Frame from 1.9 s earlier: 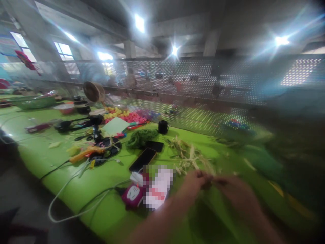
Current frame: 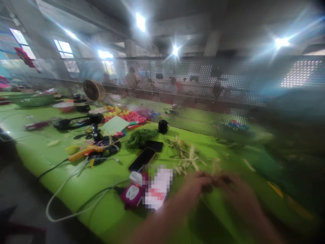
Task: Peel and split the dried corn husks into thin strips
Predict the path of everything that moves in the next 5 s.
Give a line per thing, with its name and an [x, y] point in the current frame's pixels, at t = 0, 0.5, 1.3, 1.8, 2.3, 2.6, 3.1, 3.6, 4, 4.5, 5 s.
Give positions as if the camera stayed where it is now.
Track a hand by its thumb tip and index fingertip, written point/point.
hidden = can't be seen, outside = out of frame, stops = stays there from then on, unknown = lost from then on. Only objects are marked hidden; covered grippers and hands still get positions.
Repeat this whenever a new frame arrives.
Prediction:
left hand: [214, 182]/[213, 181] [216, 179]/[213, 182] [208, 180]/[208, 180] [213, 177]/[211, 178] [212, 175]/[210, 178] [212, 176]/[210, 178] [211, 177]/[209, 178] [209, 183]/[210, 180] [216, 181]/[213, 181] [213, 179]/[213, 181] [213, 178]/[211, 179]
right hand: [218, 180]/[216, 183] [218, 179]/[216, 181] [218, 182]/[212, 181] [218, 179]/[215, 180] [218, 177]/[218, 175] [218, 178]/[216, 182] [219, 178]/[217, 176] [216, 181]/[213, 183] [219, 179]/[218, 182] [218, 179]/[218, 179] unknown

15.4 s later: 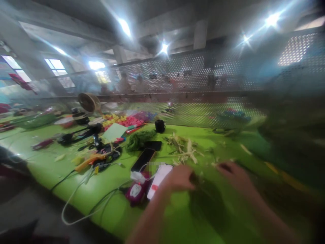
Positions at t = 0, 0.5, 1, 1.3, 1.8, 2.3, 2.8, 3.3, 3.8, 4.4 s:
pale corn husk piece: [198, 178] [203, 178] [212, 171] [212, 166] [212, 166] [213, 165] [211, 165] [214, 166] [211, 164] [211, 166]
left hand: [198, 187]/[194, 181] [199, 180]/[201, 176] [212, 177]/[213, 175] [209, 171]/[208, 173] [210, 170]/[208, 173] [210, 170]/[210, 173] [207, 169]/[206, 172] [210, 170]/[209, 171] [208, 167]/[207, 170] [206, 170]/[206, 171]
right hand: [217, 167]/[217, 169] [215, 170]/[213, 173] [215, 169]/[214, 172] [214, 169]/[213, 173] [213, 169]/[213, 174] [214, 170]/[215, 176] [214, 167]/[213, 172] [214, 168]/[213, 173] [212, 170]/[211, 176] [211, 168]/[210, 170]

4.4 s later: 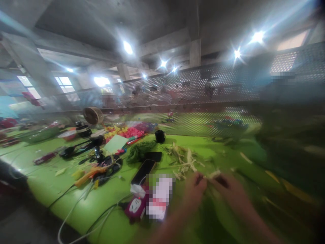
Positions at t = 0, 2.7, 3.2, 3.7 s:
pale corn husk piece: [210, 176] [208, 179] [206, 175] [203, 172]
left hand: [206, 180]/[207, 182] [208, 177]/[204, 182] [206, 175]/[202, 180] [202, 171]/[201, 176]

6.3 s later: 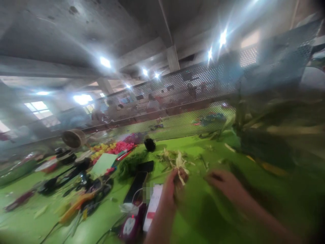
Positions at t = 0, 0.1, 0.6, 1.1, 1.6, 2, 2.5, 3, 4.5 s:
pale corn husk piece: [180, 167] [179, 166] [181, 168] [198, 180] [197, 179] [199, 179] [202, 180] [200, 176] [205, 177]
left hand: [179, 168]/[178, 172] [177, 167]/[176, 171] [181, 169]/[181, 172] [196, 180]/[195, 181] [195, 179]/[195, 181] [198, 180]/[196, 183] [202, 183]/[201, 186] [199, 179]/[199, 184] [203, 180]/[203, 183]
right hand: [205, 176]/[208, 183] [211, 171]/[211, 177] [213, 184]/[220, 196] [206, 185]/[199, 177] [214, 172]/[213, 177] [218, 169]/[217, 173] [207, 181]/[203, 178] [210, 179]/[207, 172] [207, 178]/[209, 185]

